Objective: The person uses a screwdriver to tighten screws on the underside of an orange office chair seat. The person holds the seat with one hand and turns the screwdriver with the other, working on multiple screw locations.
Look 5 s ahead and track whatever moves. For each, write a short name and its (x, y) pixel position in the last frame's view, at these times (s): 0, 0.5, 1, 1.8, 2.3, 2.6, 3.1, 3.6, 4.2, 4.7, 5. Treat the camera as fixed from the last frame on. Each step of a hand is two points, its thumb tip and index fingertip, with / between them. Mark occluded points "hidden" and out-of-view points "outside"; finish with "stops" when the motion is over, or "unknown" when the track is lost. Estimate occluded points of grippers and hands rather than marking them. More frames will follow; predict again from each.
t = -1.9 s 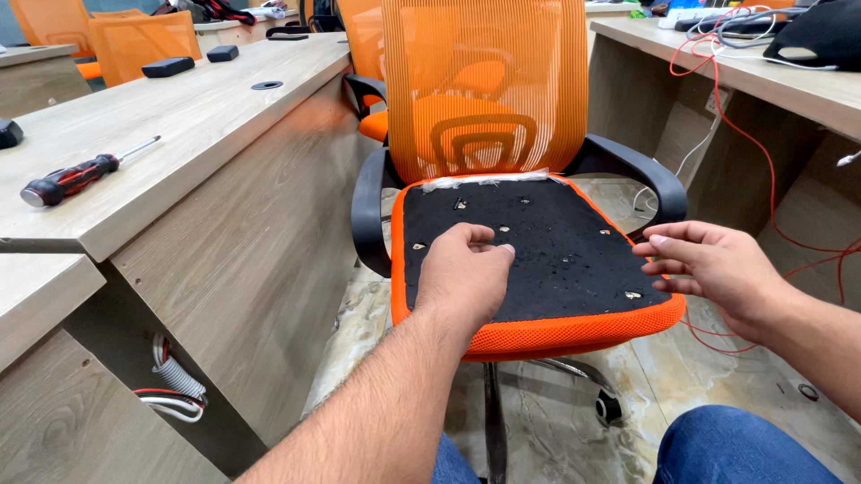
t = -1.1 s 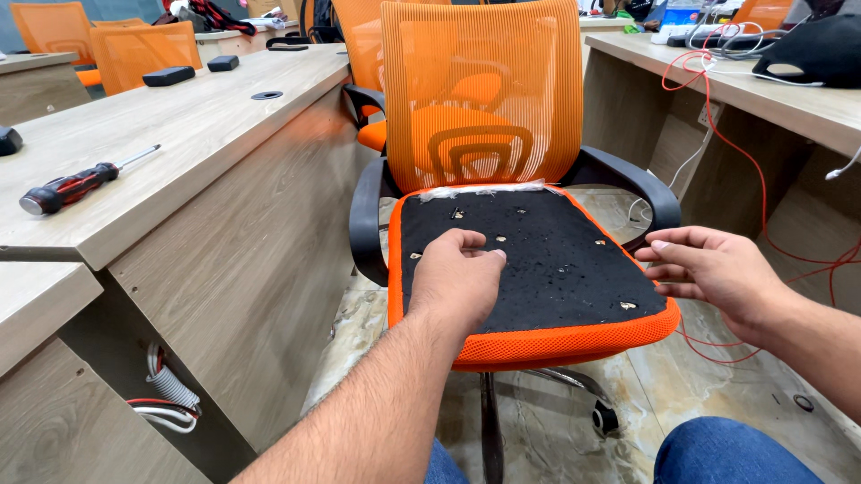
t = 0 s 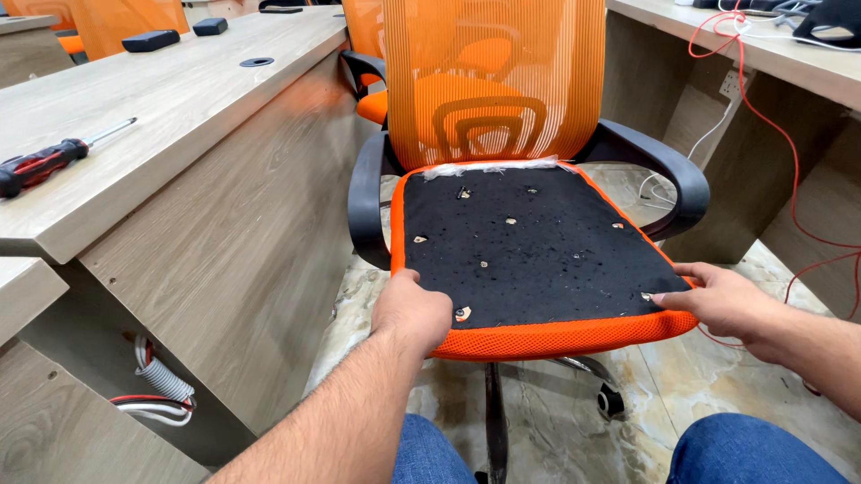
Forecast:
orange-edged seat cushion with black underside: (525, 253) (528, 257) (531, 261) (546, 269) (552, 278) (553, 280) (553, 281) (557, 265) (547, 272) (554, 284) (542, 276)
orange mesh-back office chair: (496, 145) (496, 145) (496, 145) (496, 145) (496, 145) (496, 145) (496, 145) (496, 145) (496, 145) (496, 145) (513, 175)
left hand: (432, 308)/(412, 272) (448, 321)/(422, 305) (458, 331)/(419, 321) (457, 320)/(419, 327) (452, 336)/(426, 339) (448, 343)/(427, 342) (435, 335)/(416, 333) (441, 330)/(410, 305) (440, 332)/(401, 308) (426, 325)/(377, 310) (412, 259)/(374, 251)
right hand: (658, 303)/(666, 279) (667, 305)/(670, 300) (671, 309)/(678, 307) (694, 325)/(701, 336) (690, 317)/(696, 331) (691, 320)/(699, 337) (691, 320)/(706, 347) (717, 281)/(709, 285) (702, 291)/(694, 298) (721, 271)/(755, 260) (718, 233)/(747, 223)

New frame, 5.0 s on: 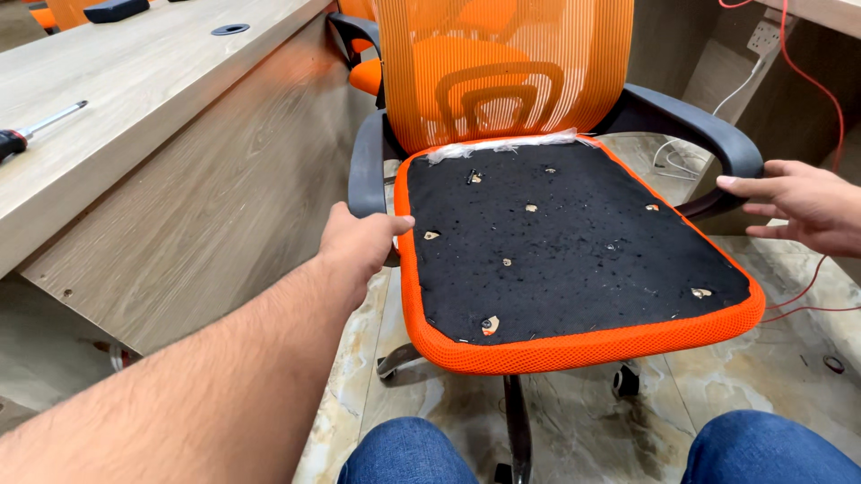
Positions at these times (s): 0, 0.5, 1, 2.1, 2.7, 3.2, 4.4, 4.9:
red and black screwdriver: (11, 141) (11, 141) (11, 141) (11, 141) (11, 141) (30, 88) (71, 96) (189, 68)
left hand: (407, 225)/(369, 219) (387, 217)/(371, 227) (367, 225)/(359, 247) (353, 226)/(339, 244) (208, 153)/(171, 134) (128, 152)/(71, 120) (127, 141)/(102, 133) (211, 98)/(189, 111)
right hand: (717, 184)/(746, 172) (723, 179)/(744, 190) (718, 199)/(746, 210) (716, 174)/(767, 141) (556, 133)/(557, 126) (528, 142)/(530, 136) (535, 157)/(536, 155) (527, 157)/(524, 157)

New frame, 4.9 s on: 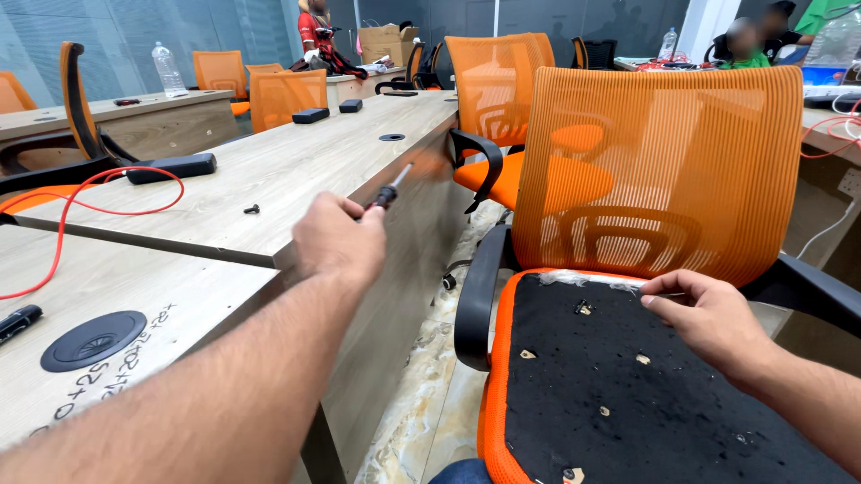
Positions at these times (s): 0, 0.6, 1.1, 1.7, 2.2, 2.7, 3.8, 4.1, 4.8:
red and black screwdriver: (382, 200) (581, 266) (651, 309) (669, 318) (672, 320) (690, 325) (787, 328) (841, 335) outside
left hand: (378, 213)/(358, 220) (564, 276)/(544, 284) (629, 318)/(603, 324) (644, 326)/(621, 331) (652, 328)/(630, 331) (663, 326)/(642, 327) (513, 336)/(463, 314) (510, 324)/(438, 298) (496, 334)/(445, 324)
right hand: (650, 303)/(645, 300) (674, 304)/(668, 286) (700, 329)/(689, 287) (696, 343)/(685, 287) (676, 346)/(660, 305) (663, 348)/(645, 310) (758, 332)/(755, 339) (817, 321)/(827, 359) (860, 358)/outside

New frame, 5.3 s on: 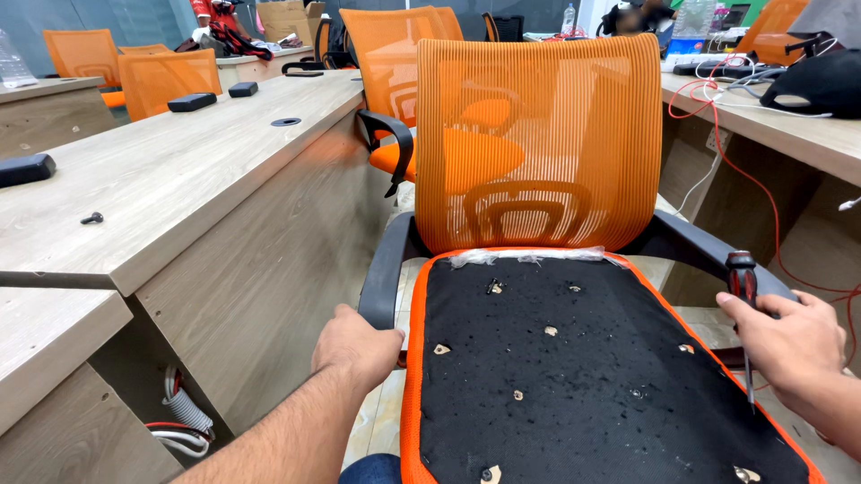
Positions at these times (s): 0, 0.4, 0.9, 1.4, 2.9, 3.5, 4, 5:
orange-edged seat cushion with black underside: (584, 374) (584, 374) (592, 379) (589, 398) (602, 427) (603, 452) (609, 458) (597, 455)
red and black screwdriver: (744, 304) (734, 284) (669, 330) (700, 330) (722, 346) (708, 342) (672, 356) (676, 354)
left hand: (392, 341)/(350, 323) (481, 342)/(464, 315) (526, 395)/(507, 363) (469, 352)/(406, 335) (482, 380)/(402, 362) (480, 405)/(419, 372) (541, 384)/(499, 334) (517, 368)/(515, 355)
right hand: (727, 300)/(748, 327) (719, 276)/(707, 289) (649, 328)/(657, 344) (689, 318)/(681, 332) (720, 347)/(708, 373) (699, 326)/(687, 353) (664, 336)/(647, 355) (673, 324)/(655, 356)

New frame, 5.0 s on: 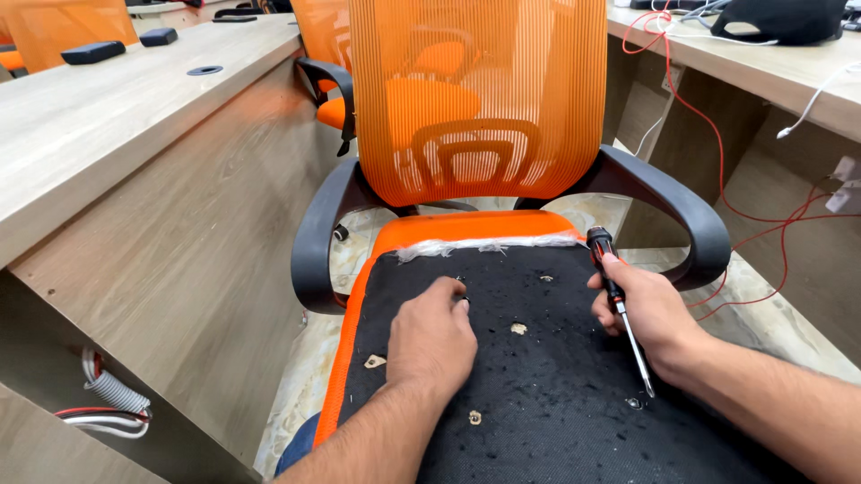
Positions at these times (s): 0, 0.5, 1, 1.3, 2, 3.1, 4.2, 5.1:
red and black screwdriver: (612, 282) (626, 257) (581, 246) (545, 253) (573, 276) (628, 270) (623, 282) (639, 296)
black screw: hidden (582, 343) (509, 341) (483, 357) (462, 366) (483, 309) (523, 328) (523, 330)
left hand: (463, 306)/(461, 294) (583, 357)/(571, 346) (514, 352)/(507, 343) (492, 372)/(478, 358) (460, 350)/(447, 341) (486, 315)/(479, 305) (521, 334)/(510, 319) (533, 339)/(526, 332)
right hand: (609, 255)/(594, 286) (622, 241)/(607, 265) (574, 234)/(563, 251) (537, 245)/(527, 255) (561, 271)/(556, 278) (613, 264)/(609, 273) (593, 296)/(596, 275) (598, 311)/(604, 287)

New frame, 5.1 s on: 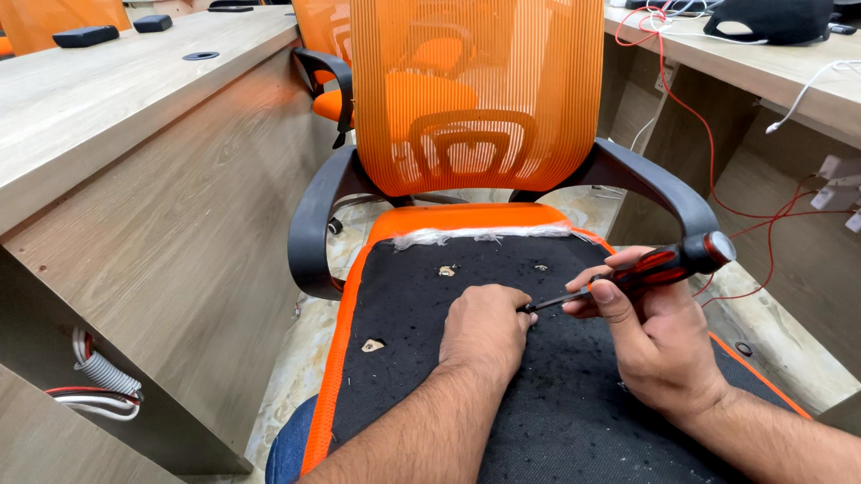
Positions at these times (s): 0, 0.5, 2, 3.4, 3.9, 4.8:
red and black screwdriver: (640, 273) (645, 269) (634, 247) (649, 249) (649, 245) (634, 262)
black screw: (525, 309) (532, 306) (536, 306) (543, 304) (540, 306) (519, 294)
left hand: (535, 317)/(528, 311) (531, 315)/(527, 311) (537, 317)/(532, 311) (543, 313)/(536, 315) (543, 314)/(536, 310) (516, 307)/(510, 302)
right hand: (601, 288)/(606, 264) (604, 283)/(615, 258) (575, 276)/(571, 274) (647, 252)/(653, 216) (632, 254)/(730, 187) (637, 255)/(685, 220)

